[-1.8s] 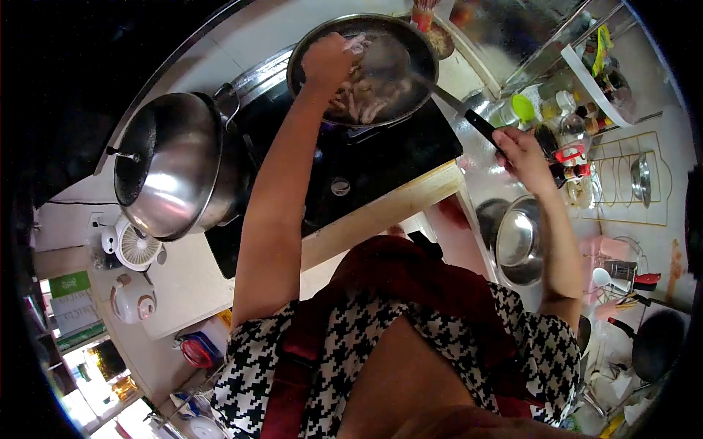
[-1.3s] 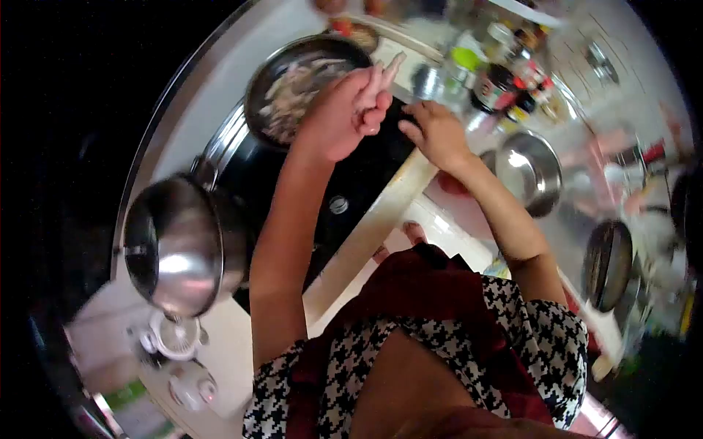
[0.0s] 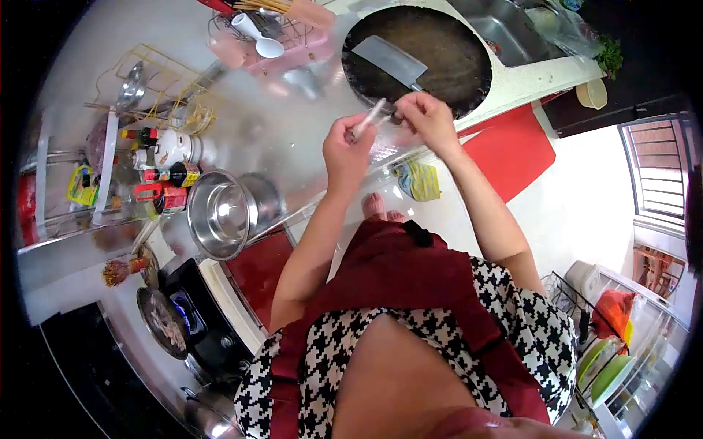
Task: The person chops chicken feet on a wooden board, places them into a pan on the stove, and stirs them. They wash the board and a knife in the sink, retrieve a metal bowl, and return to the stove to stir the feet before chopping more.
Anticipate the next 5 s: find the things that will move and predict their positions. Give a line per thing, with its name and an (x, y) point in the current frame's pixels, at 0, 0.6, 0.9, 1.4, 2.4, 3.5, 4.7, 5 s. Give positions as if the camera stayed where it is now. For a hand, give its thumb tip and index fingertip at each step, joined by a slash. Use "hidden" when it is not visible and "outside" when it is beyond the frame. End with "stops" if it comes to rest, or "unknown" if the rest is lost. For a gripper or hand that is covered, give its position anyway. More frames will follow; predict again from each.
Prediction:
pale chicken foot: (368, 120) (403, 87) (406, 85) (404, 87) (399, 87) (401, 84) (195, 325) hidden
steel cleaver: (393, 63) (425, 40) (406, 56) (393, 62) (400, 55) (466, 49) (426, 85) (426, 85)
left hand: (373, 129)/(363, 120) (405, 94)/(398, 85) (409, 90)/(402, 83) (409, 92)/(401, 87) (405, 101)/(399, 91) (405, 96)/(401, 83) (199, 331)/(194, 326) (173, 338)/(174, 339)
right hand: (399, 106)/(401, 105) (445, 70)/(452, 69) (435, 80)/(441, 80) (430, 84)/(430, 82) (431, 85)/(433, 82) (490, 82)/(494, 84) (352, 115)/(346, 113) (270, 228)/(267, 228)

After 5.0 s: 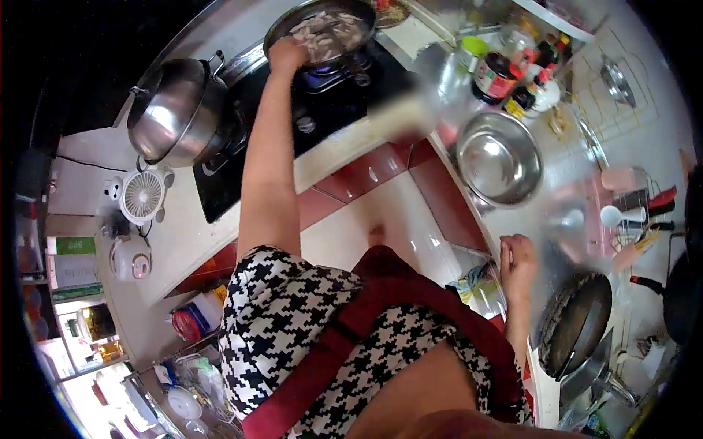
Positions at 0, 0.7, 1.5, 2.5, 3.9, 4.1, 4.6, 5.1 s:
metal spatula with black handle: hidden hidden (332, 13) (343, 28) (343, 27) (339, 26) (330, 26) (346, 14)
black frying pan: (323, 32) (310, 32) (308, 32) (309, 33) (323, 39) stops
left hand: (304, 48)/(299, 49) (265, 92)/(280, 99) (310, 96)/(323, 90) (304, 96)/(316, 91) (265, 110)/(273, 115) (266, 115)/(273, 121) stops
right hand: (507, 245)/(507, 241) (353, 65)/(357, 53) (368, 26)/(373, 18) (409, 36)/(398, 21) (405, 40)/(399, 27) (404, 30)/(393, 16) (382, 35)/(378, 24) (387, 28)/(393, 18)

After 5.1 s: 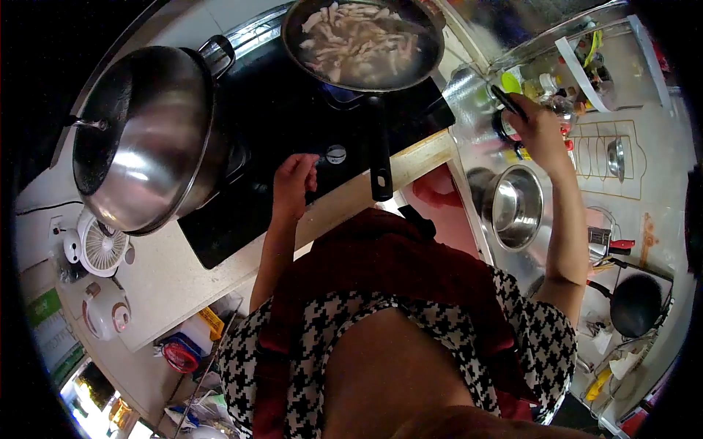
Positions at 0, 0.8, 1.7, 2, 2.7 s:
metal spatula with black handle: (470, 68) (412, 55) (418, 95) hidden hidden
left hand: (309, 159)/(315, 157) (301, 172)/(305, 166) (360, 197)/(364, 193) (398, 227)/(395, 227) (402, 202)/(403, 184)
right hand: (509, 114)/(512, 98) (466, 103)/(467, 84) (442, 143)/(455, 114) (464, 237)/(467, 223) (470, 286)/(471, 281)

